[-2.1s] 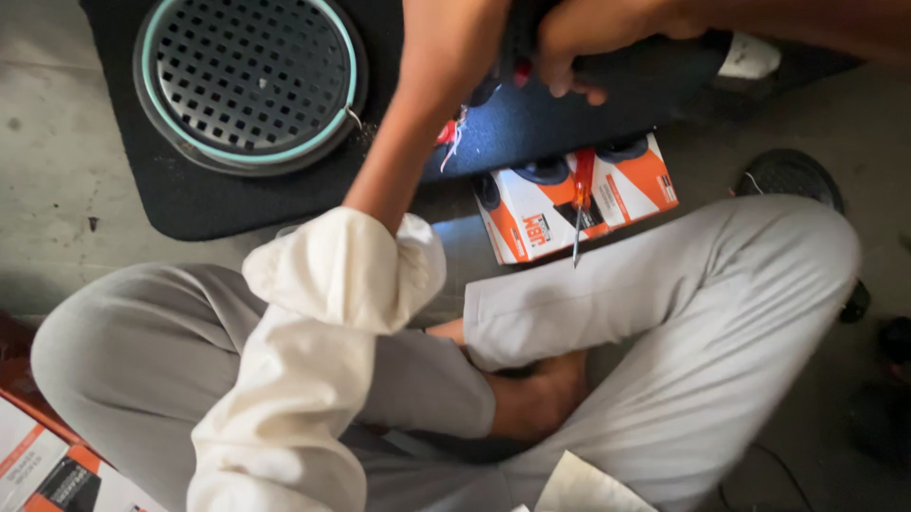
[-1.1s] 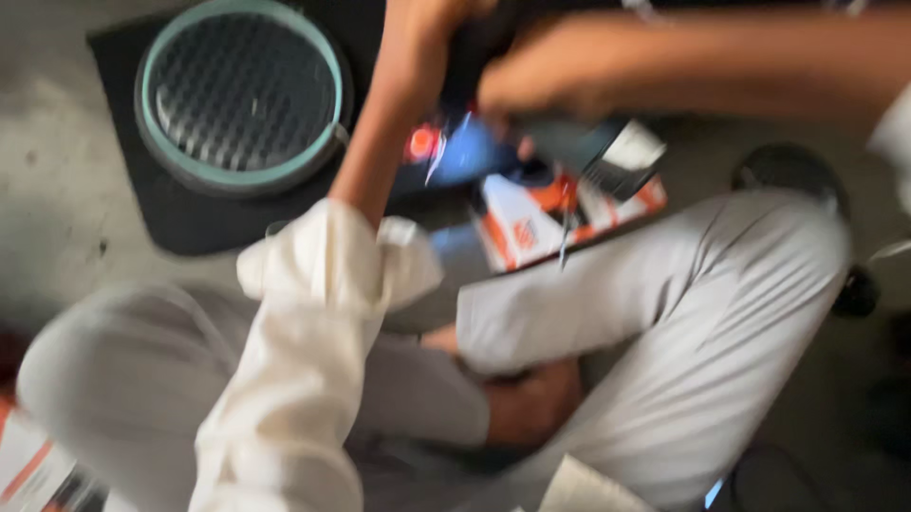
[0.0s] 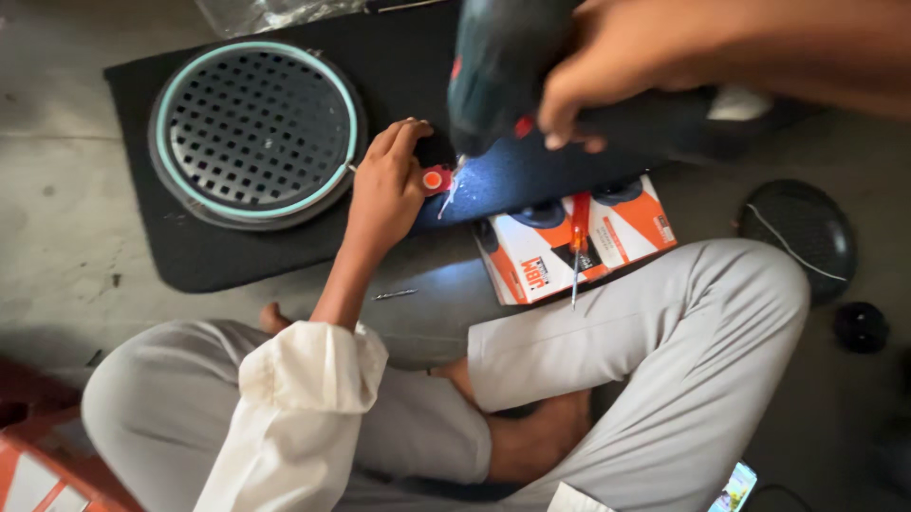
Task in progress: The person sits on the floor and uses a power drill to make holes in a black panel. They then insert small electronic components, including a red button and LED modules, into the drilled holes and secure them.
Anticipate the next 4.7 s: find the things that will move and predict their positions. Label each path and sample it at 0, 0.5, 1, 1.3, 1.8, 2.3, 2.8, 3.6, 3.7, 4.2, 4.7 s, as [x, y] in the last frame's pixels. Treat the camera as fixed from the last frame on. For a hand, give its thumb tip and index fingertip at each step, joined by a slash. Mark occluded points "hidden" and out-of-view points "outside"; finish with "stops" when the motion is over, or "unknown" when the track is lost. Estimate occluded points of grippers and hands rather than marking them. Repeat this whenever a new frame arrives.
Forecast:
teal cordless drill: [548, 78] [706, 251] [484, 378] [477, 395] [490, 393] stops
red LED module with white wires: [434, 179] [440, 179] [444, 189] [447, 194] [446, 181] [437, 182] [437, 179] [461, 180] stops
left hand: [412, 164]/[428, 128] [421, 161]/[435, 134] [430, 204]/[461, 191] [441, 195]/[448, 196] [448, 153]/[448, 143] [455, 144]/[430, 131] [435, 144]/[438, 139] [445, 168]/[449, 159] [445, 170]/[450, 160] [459, 161]/[454, 161] [456, 166]/[453, 161]
right hand: [551, 135]/[549, 130] [670, 327]/[683, 240] [516, 379]/[515, 356] [514, 402]/[503, 368] [496, 237]/[489, 227] [472, 152]/[469, 145] [463, 167]/[461, 161] [469, 171]/[468, 164] stops

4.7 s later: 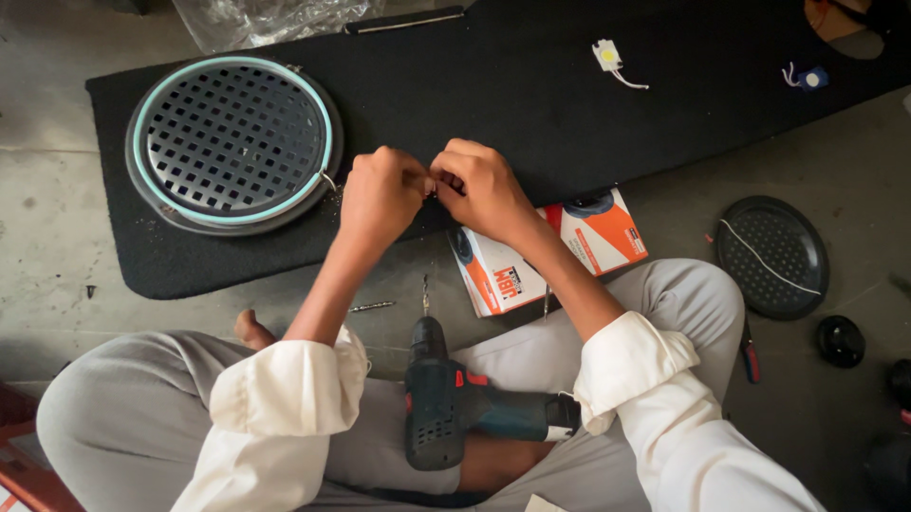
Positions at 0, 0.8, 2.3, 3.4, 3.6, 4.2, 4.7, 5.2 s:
left hand: [427, 180]/[425, 175] [403, 173]/[416, 167] [398, 179]/[410, 170] [396, 184]/[396, 172] [398, 184]/[398, 173] [403, 167]/[409, 156] [404, 167]/[410, 156] [410, 178]/[421, 173]

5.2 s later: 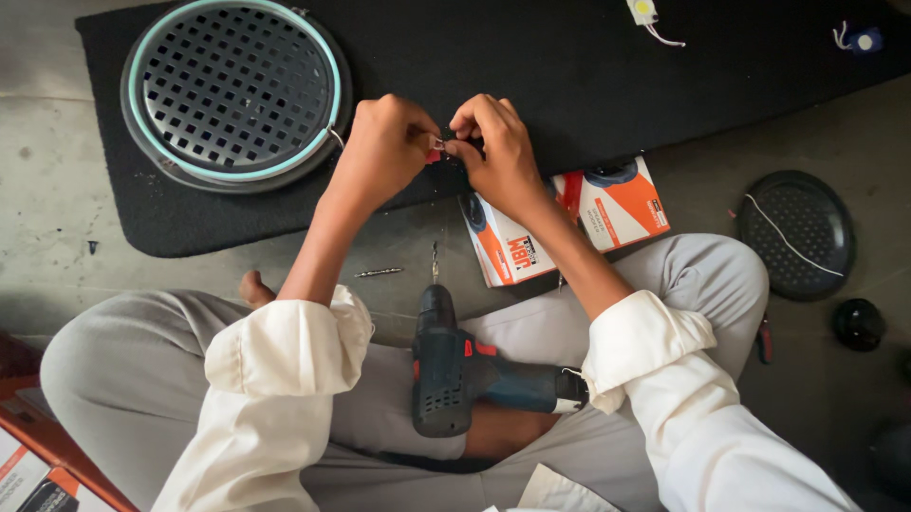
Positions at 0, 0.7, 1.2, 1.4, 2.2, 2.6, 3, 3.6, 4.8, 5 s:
left hand: [423, 137]/[435, 132] [431, 143]/[433, 142] [432, 129]/[436, 130] [437, 129]/[438, 124] [394, 86]/[370, 66] [407, 115]/[398, 96] [417, 140]/[408, 109] [427, 137]/[415, 121] [426, 126]/[422, 127] [425, 121]/[417, 121]

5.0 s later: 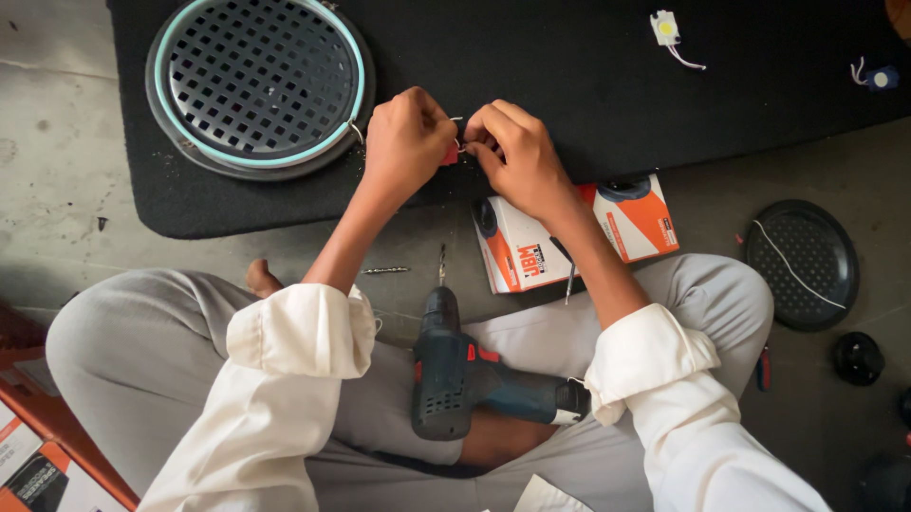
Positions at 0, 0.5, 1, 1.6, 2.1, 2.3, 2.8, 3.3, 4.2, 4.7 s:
left hand: [445, 123]/[437, 123] [441, 118]/[442, 111] [442, 124]/[448, 117] [468, 142]/[465, 131] [457, 130]/[459, 126] [453, 127]/[457, 115] [453, 130]/[447, 114] [448, 126]/[447, 108] [458, 141]/[462, 141] [453, 134]/[454, 135]
right hand: [472, 146]/[472, 136] [480, 132]/[473, 122] [469, 143]/[477, 141] [476, 118]/[491, 102] [474, 126]/[475, 119] [475, 125]/[475, 120] [473, 125]/[471, 112] [475, 126]/[478, 112] [476, 144]/[478, 134] [465, 142]/[471, 134]

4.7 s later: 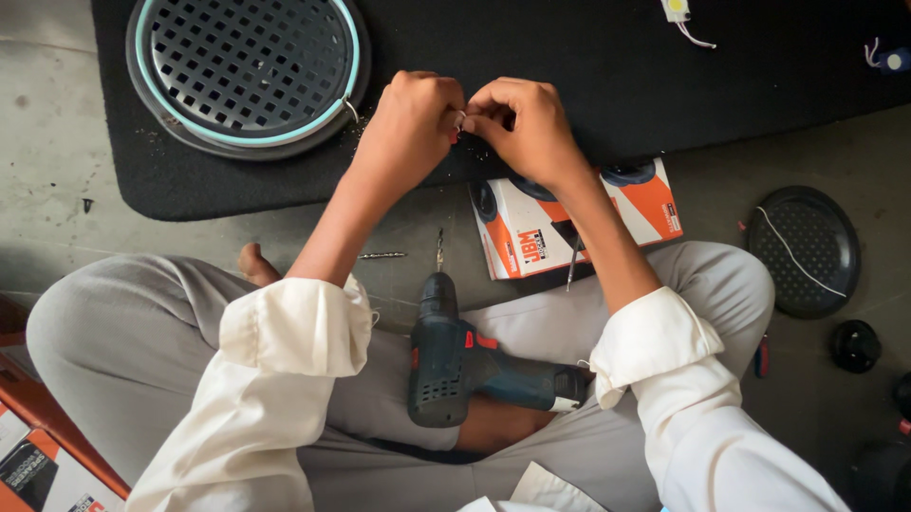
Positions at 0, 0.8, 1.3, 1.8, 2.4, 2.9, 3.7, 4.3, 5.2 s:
left hand: [454, 114]/[454, 114] [450, 113]/[454, 111] [449, 125]/[444, 121] [452, 124]/[445, 121] [458, 124]/[448, 123] [453, 116]/[446, 117] [457, 115]/[451, 118] [464, 117]/[461, 116] [470, 129]/[458, 121]
right hand: [466, 122]/[473, 114] [461, 119]/[467, 113] [462, 125]/[463, 122] [472, 130]/[466, 119] [475, 130]/[469, 122] [471, 124]/[467, 119] [473, 129]/[473, 121] [502, 167]/[487, 168] [454, 153]/[448, 134]

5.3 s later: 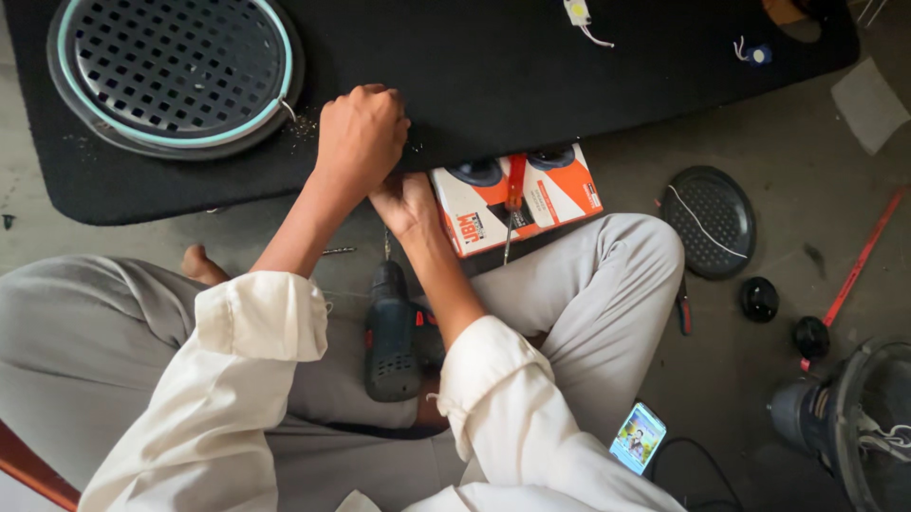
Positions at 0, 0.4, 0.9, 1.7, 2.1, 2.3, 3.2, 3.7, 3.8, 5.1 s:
red LED module with white wires: hidden hidden hidden [381, 130] [364, 129] [357, 128] [367, 133] stops
left hand: [405, 124]/[394, 119] [406, 119]/[392, 120] [404, 114]/[393, 112] [371, 78]/[362, 83] [393, 103]/[367, 83] [444, 162]/[397, 99] [253, 134]/[269, 164] [341, 176]/[299, 144] [391, 213]/[365, 156] [311, 166]/[296, 127]
right hand: [401, 142]/[393, 127] [402, 138]/[386, 125] [405, 140]/[391, 125] [392, 145]/[383, 142] [375, 185]/[377, 196] [384, 227]/[386, 233] [393, 216]/[394, 186] [407, 191]/[413, 184] [427, 161]/[422, 135] [365, 223]/[377, 185]

